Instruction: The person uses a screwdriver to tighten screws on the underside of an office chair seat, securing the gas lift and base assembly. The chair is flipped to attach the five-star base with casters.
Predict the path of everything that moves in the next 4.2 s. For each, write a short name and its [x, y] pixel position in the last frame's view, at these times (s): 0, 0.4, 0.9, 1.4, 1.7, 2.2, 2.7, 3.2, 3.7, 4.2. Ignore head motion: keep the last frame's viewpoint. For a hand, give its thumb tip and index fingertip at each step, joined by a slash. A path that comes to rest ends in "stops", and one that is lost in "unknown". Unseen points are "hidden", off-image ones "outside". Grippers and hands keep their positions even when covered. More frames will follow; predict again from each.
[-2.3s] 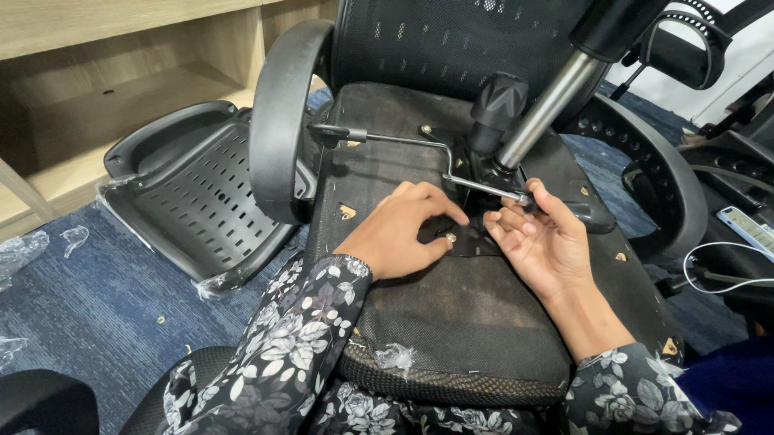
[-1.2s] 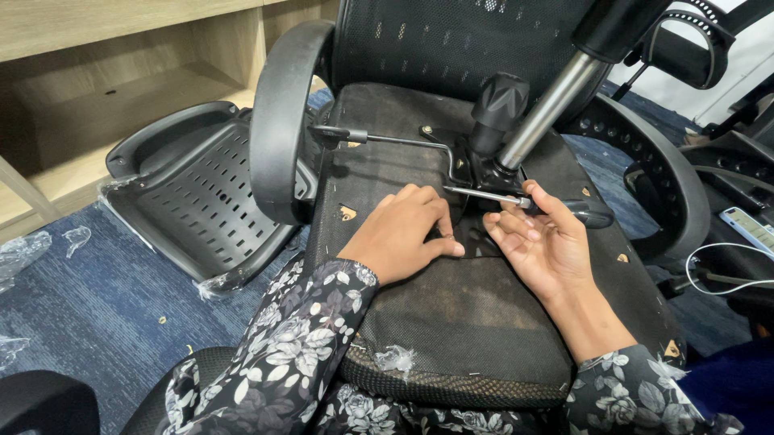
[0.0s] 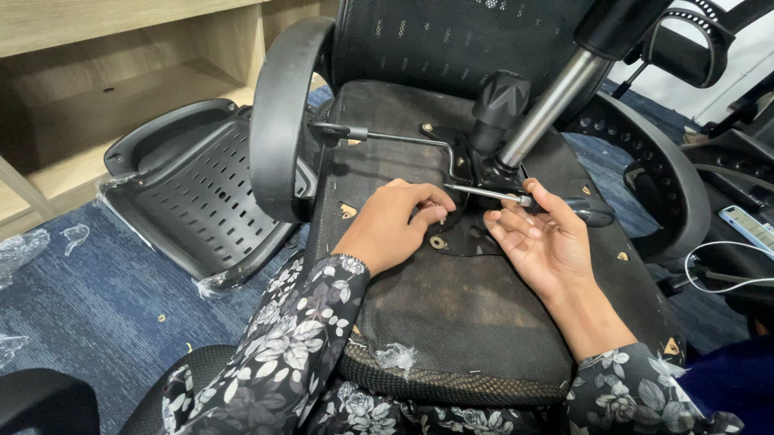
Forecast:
black-handled screwdriver: [535, 203] [535, 203] [536, 202] [547, 206] [546, 206] [545, 208] [558, 205] [595, 227] [604, 238] [613, 252]
small brass screw: [440, 211] [432, 212] [429, 208] [435, 242] [438, 240] hidden hidden hidden hidden hidden
small brass washer: [438, 243] [438, 243] [438, 243] [452, 237] [460, 233] [472, 228] [473, 232] [473, 233] [472, 222] [472, 211]
left hand: [441, 210]/[447, 209] [434, 214]/[435, 203] [426, 219]/[435, 194] [432, 248]/[434, 240] [440, 253]/[431, 240] [475, 234]/[474, 221] [475, 235]/[477, 219] [432, 218]/[441, 205] [468, 239]/[468, 240] [460, 200]/[464, 205]
right hand: [539, 188]/[533, 186] [538, 189]/[532, 187] [541, 187]/[535, 188] [551, 192]/[551, 197] [548, 190]/[544, 196] [548, 193]/[546, 196] [552, 187]/[555, 195] [583, 195]/[576, 215] [589, 203]/[585, 225] [595, 219]/[590, 240]

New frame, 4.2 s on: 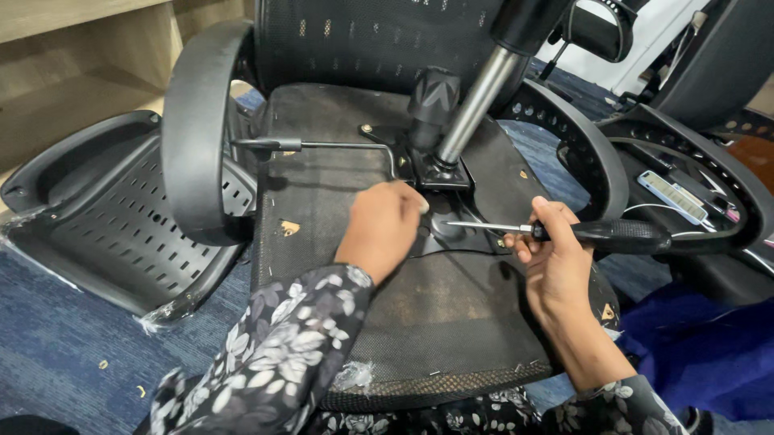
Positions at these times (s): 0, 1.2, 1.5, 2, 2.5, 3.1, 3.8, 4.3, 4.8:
black-handled screwdriver: [561, 232] [497, 232] [478, 288] [462, 252] [445, 249] [441, 251] [442, 253] [468, 230] [476, 225]
small brass screw: hidden [394, 216] [387, 216] [372, 216] [376, 220] [380, 224] [380, 226] [388, 228] [391, 241]
small brass washer: [424, 207] hidden hidden hidden [389, 246] stops
left hand: [412, 197]/[417, 201] [390, 220]/[410, 202] [395, 223]/[401, 206] [373, 221]/[374, 200] [376, 227]/[373, 199] [380, 231]/[379, 205] [381, 232]/[380, 207] [387, 234]/[385, 204] [385, 242]/[391, 212]
right hand: [542, 202]/[539, 223] [450, 226]/[465, 225] [448, 278]/[451, 271] [424, 242]/[432, 241] [403, 248]/[419, 241] [397, 254]/[416, 249] [396, 255]/[410, 248] [423, 227]/[436, 228] [429, 220]/[444, 218]

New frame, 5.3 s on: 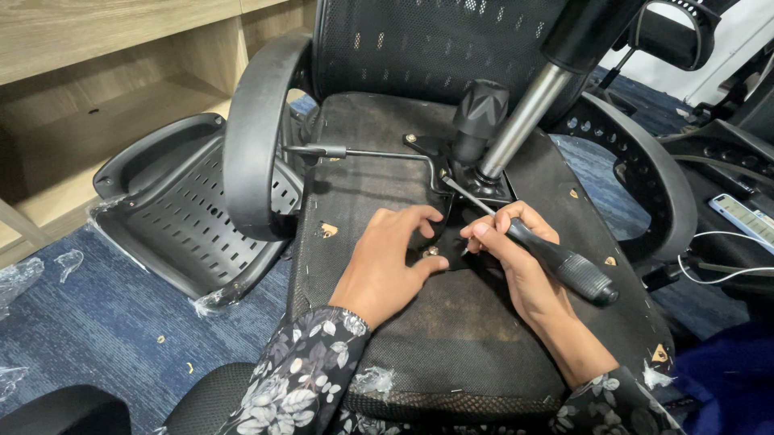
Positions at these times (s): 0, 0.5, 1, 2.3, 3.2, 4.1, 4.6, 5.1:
left hand: [442, 262]/[437, 216] [442, 262]/[440, 212] [447, 259]/[442, 211] [439, 260]/[441, 211] [436, 254]/[446, 223] [440, 254]/[450, 216] [439, 252]/[456, 216] [439, 256]/[459, 207]
right hand: [482, 226]/[498, 231] [501, 215]/[494, 227] [502, 214]/[496, 229] [501, 216]/[495, 230] [513, 208]/[502, 229] stops

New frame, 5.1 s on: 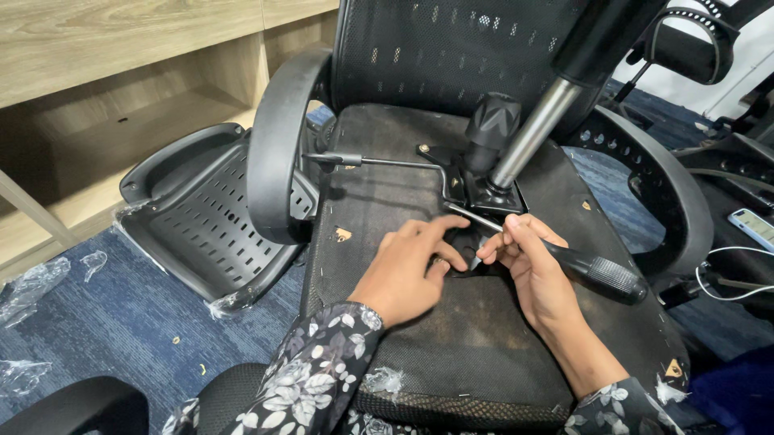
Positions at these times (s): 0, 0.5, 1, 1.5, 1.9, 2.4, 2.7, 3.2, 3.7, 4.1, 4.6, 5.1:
left hand: [448, 266]/[467, 218] [449, 265]/[444, 216] [450, 268]/[449, 231] [449, 265]/[452, 231] [449, 264]/[450, 232] [444, 267]/[452, 240] [456, 276]/[454, 238] [452, 270]/[454, 237] [447, 267]/[450, 245] [449, 267]/[450, 237] [451, 268]/[455, 235] [450, 266]/[451, 240]

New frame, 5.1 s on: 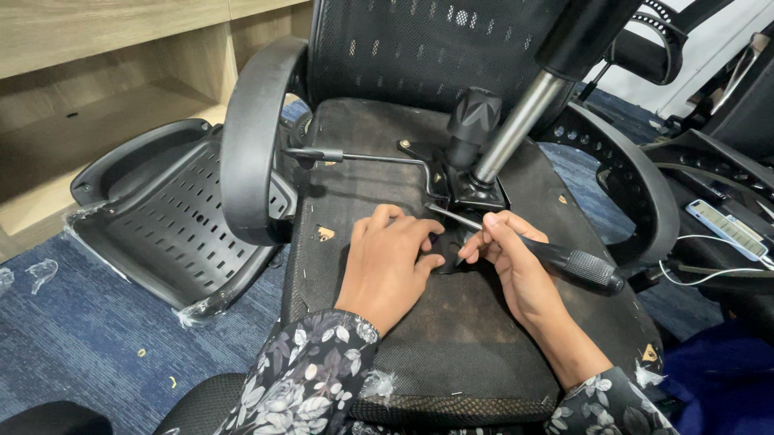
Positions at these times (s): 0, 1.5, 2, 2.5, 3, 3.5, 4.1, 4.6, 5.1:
left hand: [437, 260]/[438, 234] [429, 268]/[450, 250] [430, 263]/[446, 244] [428, 259]/[442, 245] [431, 256]/[433, 240] [434, 267]/[442, 255] [429, 258]/[437, 237] [433, 258]/[433, 232] [425, 254]/[430, 231]

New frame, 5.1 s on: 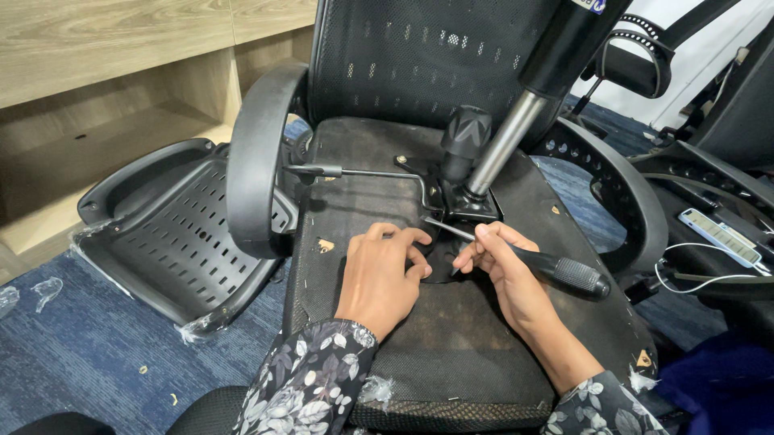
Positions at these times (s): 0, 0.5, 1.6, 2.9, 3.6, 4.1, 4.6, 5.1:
black-handled screwdriver: [519, 255] [518, 255] [478, 285] hidden outside outside outside outside
black mesh office chair with five-star base: [445, 230] [445, 230] [444, 218] outside outside [581, 12] [481, 78] [554, 28]
left hand: [422, 265]/[427, 242] [431, 270]/[428, 245] [438, 287]/[421, 235] outside outside outside/[593, 6] outside outside/[576, 5]
right hand: [484, 229]/[475, 248] [484, 228]/[477, 250] [442, 293]/[454, 267] [586, 219]/[576, 225] outside outside outside outside

